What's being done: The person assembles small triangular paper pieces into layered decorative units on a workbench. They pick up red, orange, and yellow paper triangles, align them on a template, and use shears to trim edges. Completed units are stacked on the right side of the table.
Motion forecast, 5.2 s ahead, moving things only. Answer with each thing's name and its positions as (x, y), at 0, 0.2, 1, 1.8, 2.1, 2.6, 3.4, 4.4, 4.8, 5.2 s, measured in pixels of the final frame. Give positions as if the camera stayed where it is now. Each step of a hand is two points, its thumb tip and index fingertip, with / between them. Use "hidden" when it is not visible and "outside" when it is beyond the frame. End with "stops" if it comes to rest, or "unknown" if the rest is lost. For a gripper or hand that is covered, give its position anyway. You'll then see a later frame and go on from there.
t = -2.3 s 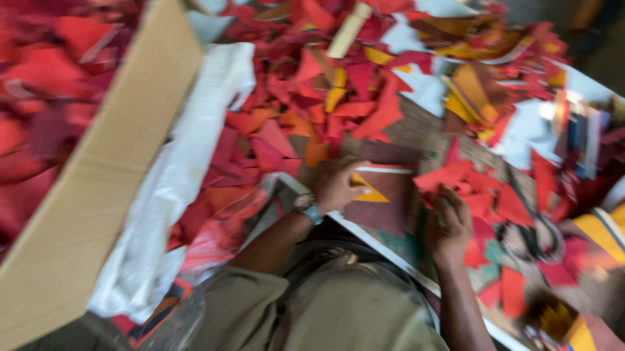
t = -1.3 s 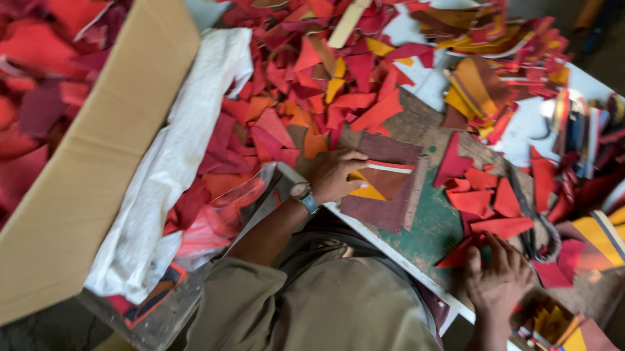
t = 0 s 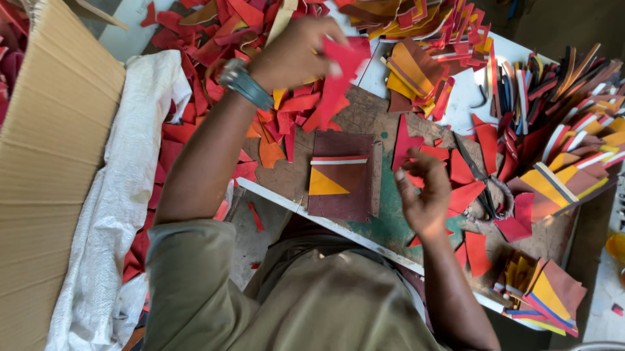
long crimson scrap: (340, 76) (365, 168) (388, 179) (374, 170) (373, 168) (395, 182) (414, 202) (414, 202) (414, 202) hidden
red-orange tapered scrap: hidden hidden hidden hidden hidden hidden hidden hidden (266, 89) (348, 148)
left hand: (333, 72)/(338, 48) (382, 156)/(404, 120) (339, 179)/(351, 160) (341, 180)/(370, 132) (340, 177)/(369, 133) (327, 150)/(333, 129) (206, 92)/(201, 54) (258, 104)/(238, 99) (264, 94)/(257, 94) (335, 163)/(327, 160)
right hand: (396, 170)/(411, 150) (387, 170)/(404, 133) (410, 177)/(413, 181) (382, 187)/(383, 199) (382, 183)/(384, 195) (407, 198)/(416, 205) (427, 216)/(436, 217) (429, 215)/(440, 210) (441, 199)/(451, 199) (366, 177)/(366, 167)

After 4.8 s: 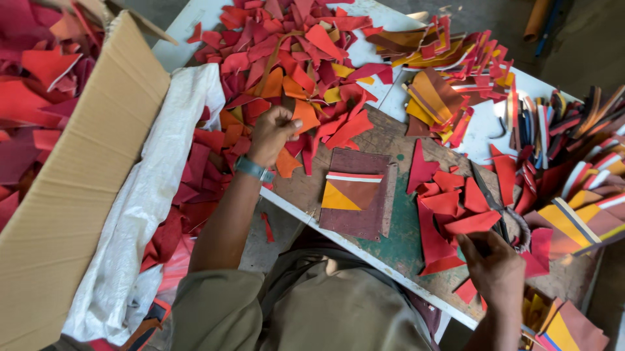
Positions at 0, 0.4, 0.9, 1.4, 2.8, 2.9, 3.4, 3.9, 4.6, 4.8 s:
brown patchwork panel with yellow triangle and red-white stripe: (351, 192) (351, 192) (361, 208) (364, 208) (348, 203) stops
red-orange tapered scrap: (304, 117) (369, 172) (394, 213) (393, 208) (428, 238) stops
narrow crimson scrap: hidden hidden hidden hidden hidden hidden hidden hidden (267, 32) (257, 40)
left hand: (298, 122)/(292, 121) (357, 190)/(350, 186) (361, 208)/(367, 191) (366, 206)/(372, 191) (236, 251)/(236, 243) (209, 235)/(208, 222) (209, 201)/(183, 153) (223, 140)/(226, 119) (253, 38)/(276, 33) (248, 37)/(266, 32)
right hand: (459, 238)/(468, 239) (386, 207)/(387, 197) (403, 223)/(412, 221) (402, 220)/(409, 224) (451, 239)/(464, 237) (446, 234)/(457, 232) (418, 242)/(426, 234) (421, 243)/(429, 236) (436, 249)/(444, 242) (432, 246)/(439, 239)

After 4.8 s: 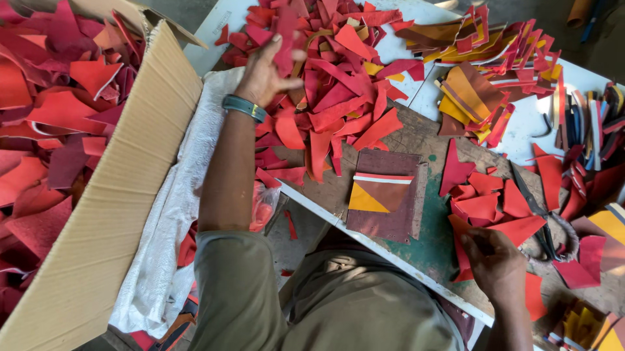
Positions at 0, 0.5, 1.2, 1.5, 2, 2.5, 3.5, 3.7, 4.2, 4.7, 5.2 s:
brown patchwork panel with yellow triangle and red-white stripe: (379, 193) (379, 193) (379, 193) (379, 193) (379, 193) (379, 193) (379, 193) (395, 208) (397, 207) (396, 208) (371, 199)
orange triangular piece: (298, 83) (298, 83) (298, 83) (298, 83) (290, 75) (333, 114) (431, 204) (418, 215) (419, 213) (421, 213) (427, 212)
long curved tan strip: (307, 46) (307, 46) (307, 46) (307, 46) (320, 49) (336, 86) stops
small pinkish-red scrap: hidden (291, 77) (280, 33) (303, 64) hidden hidden hidden hidden hidden hidden hidden
left hand: (277, 37)/(293, 31) (288, 95)/(275, 90) (285, 65)/(280, 59) (290, 65)/(288, 50) (284, 71)/(284, 66) unknown
right hand: (466, 239)/(474, 232) (468, 244)/(477, 237) (460, 246)/(467, 239) (460, 247)/(467, 239) (462, 248)/(469, 240) (465, 245)/(473, 240) (439, 226)/(438, 224) (432, 232)/(437, 227) (429, 228)/(435, 227) (433, 227)/(437, 226) (446, 236)/(445, 226)

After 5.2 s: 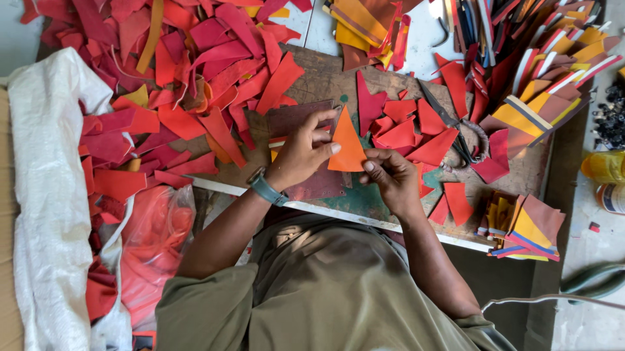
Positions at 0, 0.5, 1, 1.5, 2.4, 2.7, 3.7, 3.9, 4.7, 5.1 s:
brown patchwork panel with yellow triangle and red-white stripe: (283, 149) (313, 152) (418, 188) (444, 217) (572, 266) (535, 246) (547, 238) stops
orange triangular piece: (346, 145) (256, 72) stops
brown-yellow panel with black and cream stripe: (516, 124) (516, 124) (516, 124) (516, 124) (516, 124) (516, 124) (563, 126) (576, 124) (309, 147) (304, 148)
left hand: (338, 146)/(329, 107) (304, 155)/(297, 120) (403, 173)/(409, 158) (442, 193)/(452, 156) (402, 167)/(402, 145) (398, 168)/(398, 148) (364, 152)/(362, 138) (374, 153)/(372, 138) (282, 140)/(279, 132) (278, 141)/(274, 134)
right hand: (369, 164)/(368, 153) (329, 157)/(340, 122) (450, 180)/(460, 166) (465, 218)/(493, 180) (611, 279)/(622, 270) (558, 255)/(576, 255) (586, 143)/(600, 142) (603, 147)/(617, 147) (364, 153)/(366, 138) (363, 198)/(362, 191)

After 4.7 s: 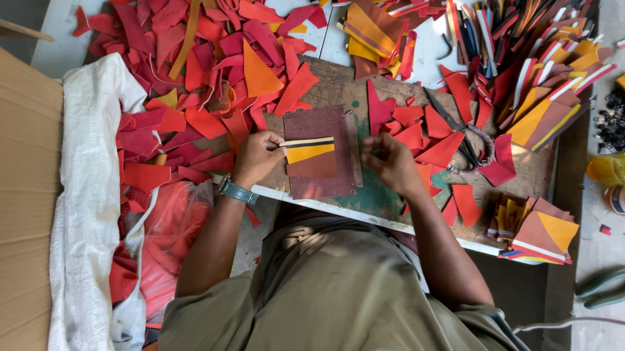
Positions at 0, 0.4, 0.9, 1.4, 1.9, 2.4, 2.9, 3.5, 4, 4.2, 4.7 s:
brown-yellow panel with black and cream stripe: (311, 157) (306, 158) (309, 158) (352, 173) (478, 210) (530, 245) (544, 252) (538, 229) stops
brown-yellow panel with dark and yellow stripe: (543, 127) (543, 127) (543, 127) (543, 127) (543, 127) (543, 137) (559, 114) (532, 148) (354, 124) (298, 141) (385, 193)
left hand: (285, 150)/(282, 143) (281, 151)/(277, 145) (283, 150)/(279, 144) (326, 163)/(324, 159) (470, 210)/(482, 179) (525, 151)/(549, 123) (552, 100)/(556, 94) (564, 116)/(569, 111) (337, 120)/(334, 115) (284, 148)/(279, 147) (377, 180)/(380, 174)
right hand: (362, 160)/(364, 145) (363, 202)/(362, 195) (365, 202)/(363, 193) (388, 199)/(404, 178) (504, 228)/(547, 202) (555, 265)/(563, 272) (599, 269)/(608, 277) (619, 231)/outside (434, 183)/(445, 164) (359, 199)/(363, 172) (398, 202)/(414, 167)

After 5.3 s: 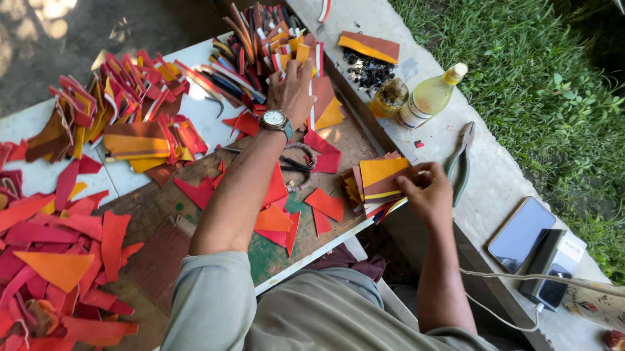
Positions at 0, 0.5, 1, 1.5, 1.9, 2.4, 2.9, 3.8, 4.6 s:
red-orange tapered scrap: (272, 219) (272, 219) (272, 219) (272, 219) (272, 219) (272, 219) (272, 219) (272, 219) (259, 189)
brown patchwork panel with yellow corner and red-white stripe: (324, 103) (303, 90) (253, 162) (176, 248) (158, 264) (158, 269) (182, 254) stops
long red triangular scrap: (276, 184) (276, 184) (276, 184) (276, 184) (276, 184) (276, 184) (276, 184) (276, 184) (279, 163)
left hand: (313, 99)/(310, 65) (290, 87)/(280, 84) (212, 171)/(197, 163) (153, 283)/(124, 276) (138, 296)/(107, 293) (144, 300)/(116, 291) (173, 278)/(172, 275) (189, 265)/(180, 261) (189, 264)/(176, 249)
right hand: (400, 179)/(411, 171) (374, 200)/(393, 154) (282, 182)/(290, 148) (198, 253)/(197, 235) (179, 271)/(171, 261) (180, 275)/(164, 271) (212, 282)/(190, 276) (280, 189)/(280, 175) (271, 187)/(272, 180)

